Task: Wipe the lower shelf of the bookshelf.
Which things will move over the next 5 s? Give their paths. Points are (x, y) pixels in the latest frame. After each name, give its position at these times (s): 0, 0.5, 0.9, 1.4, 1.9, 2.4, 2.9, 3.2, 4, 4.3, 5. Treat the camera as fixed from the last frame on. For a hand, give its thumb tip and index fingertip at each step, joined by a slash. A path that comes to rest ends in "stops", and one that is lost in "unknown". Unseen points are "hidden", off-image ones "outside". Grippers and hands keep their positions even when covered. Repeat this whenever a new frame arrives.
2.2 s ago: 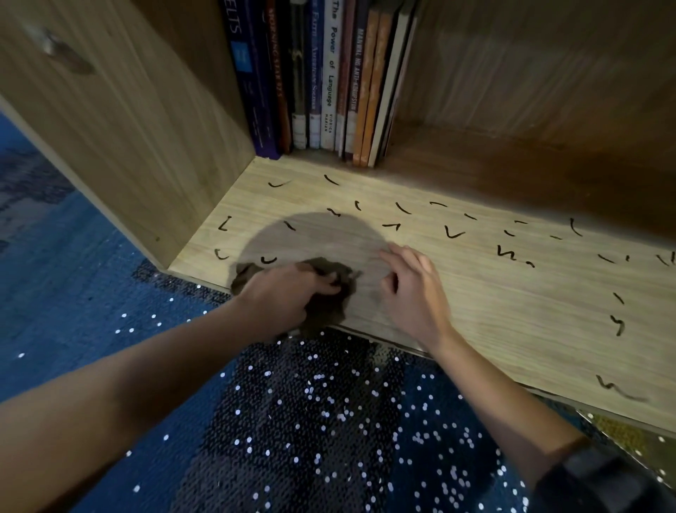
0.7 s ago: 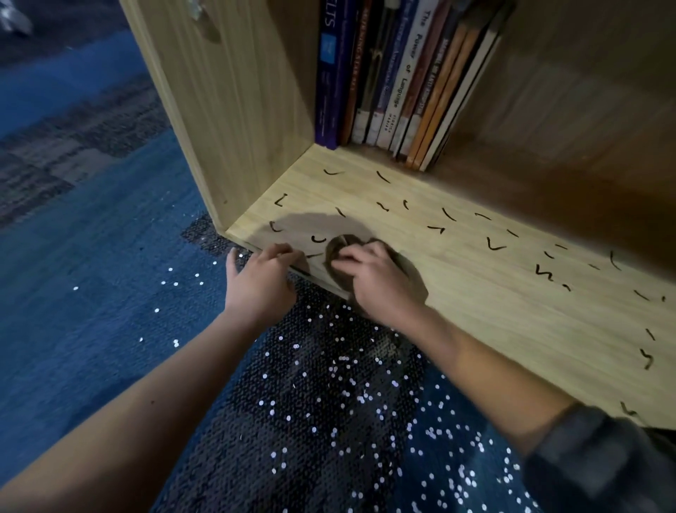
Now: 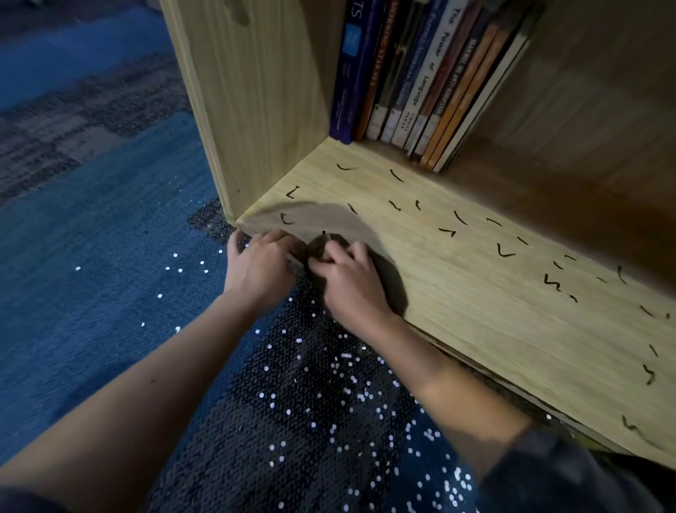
brown cleaning cloth: (354, 270) (355, 257) (345, 255) (355, 263) (381, 236) (354, 249) (358, 255) (308, 215) (309, 214) (312, 234) (310, 204)
left hand: (282, 259)/(304, 234) (283, 260)/(303, 234) (287, 259)/(302, 230) (306, 247)/(305, 242) (302, 249)/(281, 226) (302, 247)/(283, 224) (289, 240)/(270, 216) (273, 237)/(247, 211) (278, 234)/(250, 208) stops
right hand: (332, 269)/(309, 255) (345, 261)/(323, 235) (328, 255)/(311, 239) (357, 276)/(329, 246) (381, 251)/(357, 211) (339, 258)/(317, 237) (351, 268)/(323, 236) (307, 228)/(276, 197) (305, 227)/(277, 197) (309, 249)/(278, 215) (306, 216)/(283, 190)

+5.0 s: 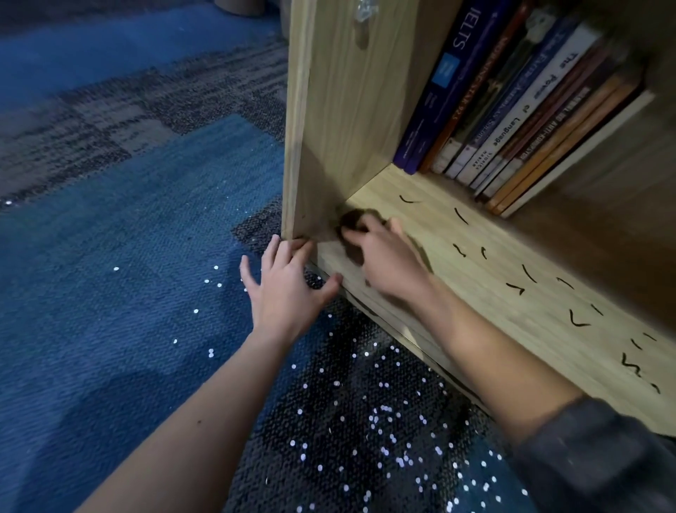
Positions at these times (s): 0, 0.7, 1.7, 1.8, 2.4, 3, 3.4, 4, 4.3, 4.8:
brown cleaning cloth: (372, 238) (367, 229) (369, 232) (346, 248) (368, 269) (435, 327) (449, 279) (438, 250) (435, 255) (434, 248)
left hand: (340, 269)/(313, 235) (340, 269)/(312, 233) (297, 276)/(280, 226) (295, 279)/(279, 227) (316, 291)/(307, 241) (352, 288)/(347, 252) (400, 295)/(369, 228) stops
right hand: (366, 251)/(344, 219) (363, 241)/(339, 209) (364, 242)/(337, 210) (334, 261)/(304, 231) (354, 283)/(333, 244) (431, 332)/(405, 296) (452, 295)/(430, 255) (440, 260)/(414, 224) (439, 266)/(412, 229) (440, 259)/(413, 222)

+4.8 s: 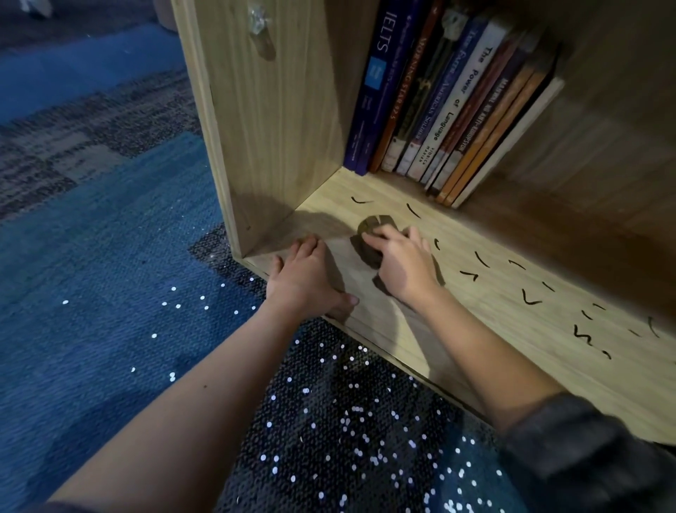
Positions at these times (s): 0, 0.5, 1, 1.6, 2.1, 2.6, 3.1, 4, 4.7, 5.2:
brown cleaning cloth: (387, 245) (386, 244) (400, 314) (357, 325) (343, 257) (330, 217) (298, 254) (440, 325) (383, 288) (340, 244)
left hand: (356, 296)/(320, 231) (357, 294)/(320, 230) (312, 310)/(309, 270) (298, 313)/(308, 268) (271, 283)/(272, 258) (283, 275)/(269, 264) (278, 280)/(240, 250) (314, 313)/(314, 281) (406, 276)/(393, 242) (368, 246)/(373, 220)
right hand: (393, 255)/(364, 222) (390, 254)/(362, 219) (398, 326)/(371, 286) (360, 326)/(334, 295) (347, 264)/(318, 241) (334, 232)/(312, 204) (282, 266)/(254, 242) (439, 332)/(413, 291) (429, 286)/(420, 260) (424, 286)/(418, 261)

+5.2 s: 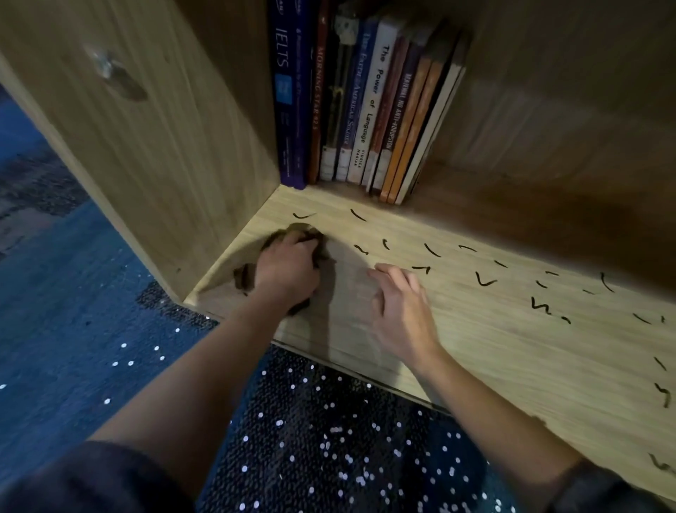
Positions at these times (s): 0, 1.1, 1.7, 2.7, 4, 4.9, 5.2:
brown cleaning cloth: (287, 264) (257, 260) (274, 230) (294, 239) (340, 300) (367, 271) (368, 259)
left hand: (314, 262)/(317, 233) (274, 249)/(291, 223) (294, 224)/(295, 204) (307, 233)/(329, 211) (310, 284)/(311, 259) (348, 307)/(319, 238) (349, 307)/(319, 237)
right hand: (377, 290)/(368, 266) (377, 292)/(370, 270) (362, 280)/(365, 265) (363, 281)/(365, 267) (342, 281)/(348, 276) (360, 277)/(348, 241) (363, 254)/(345, 229)

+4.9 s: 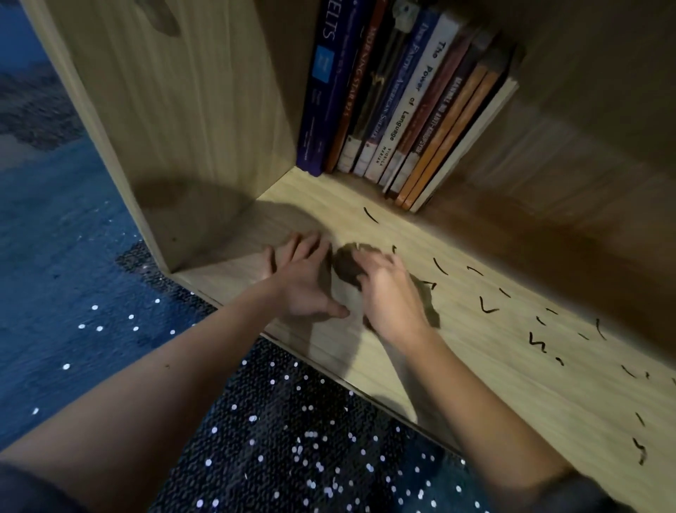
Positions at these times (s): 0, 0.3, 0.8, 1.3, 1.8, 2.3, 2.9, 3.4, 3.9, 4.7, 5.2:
brown cleaning cloth: (372, 275) (375, 263) (361, 279) (387, 226) (367, 233) (426, 273) (392, 271) (421, 260) (404, 259) (410, 298) (455, 314)
left hand: (347, 310)/(328, 232) (349, 310)/(328, 231) (348, 310)/(331, 233) (361, 288)/(328, 209) (359, 287)/(328, 207) (359, 277)/(336, 212) (383, 336)/(354, 254) (383, 338)/(356, 254) (376, 304)/(346, 223) (375, 294)/(356, 230) (414, 356)/(377, 269)
right hand: (364, 281)/(358, 241) (371, 257)/(356, 227) (358, 285)/(346, 248) (387, 219)/(381, 205) (370, 226)/(353, 207) (419, 263)/(398, 247) (390, 264)/(369, 241) (426, 244)/(408, 222) (403, 251)/(389, 226) (406, 287)/(381, 268) (461, 304)/(438, 274)

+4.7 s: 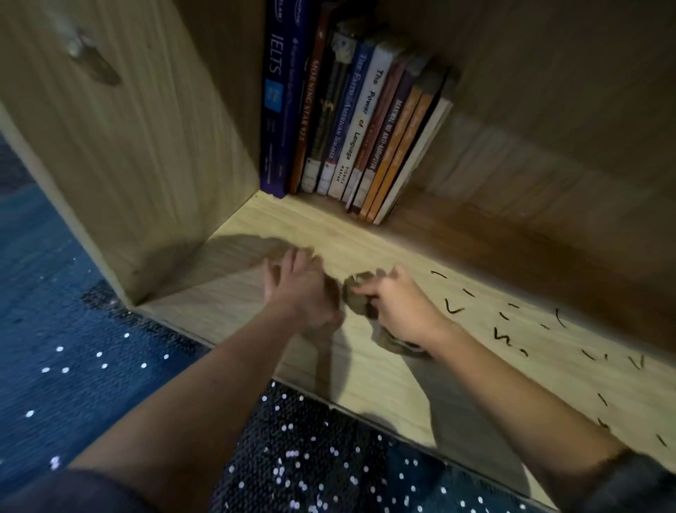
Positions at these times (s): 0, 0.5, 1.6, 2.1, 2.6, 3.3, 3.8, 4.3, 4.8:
brown cleaning cloth: (378, 307) (422, 318) (386, 345) (351, 308) (355, 276) (375, 307) (374, 308) (404, 349) (460, 406)
left hand: (343, 307)/(321, 247) (384, 362)/(344, 282) (347, 322)/(358, 291) (362, 310)/(364, 288) (367, 269)/(380, 252) (383, 308)/(408, 289) (380, 309)/(409, 296) (422, 356)/(444, 331) (481, 396)/(488, 354)
right hand: (373, 296)/(348, 281) (427, 308)/(403, 281) (446, 331)/(436, 306) (454, 350)/(448, 325) (455, 353)/(447, 325) (464, 353)/(448, 324) (463, 352)/(448, 325) (460, 350)/(453, 323) (540, 416)/(522, 380)

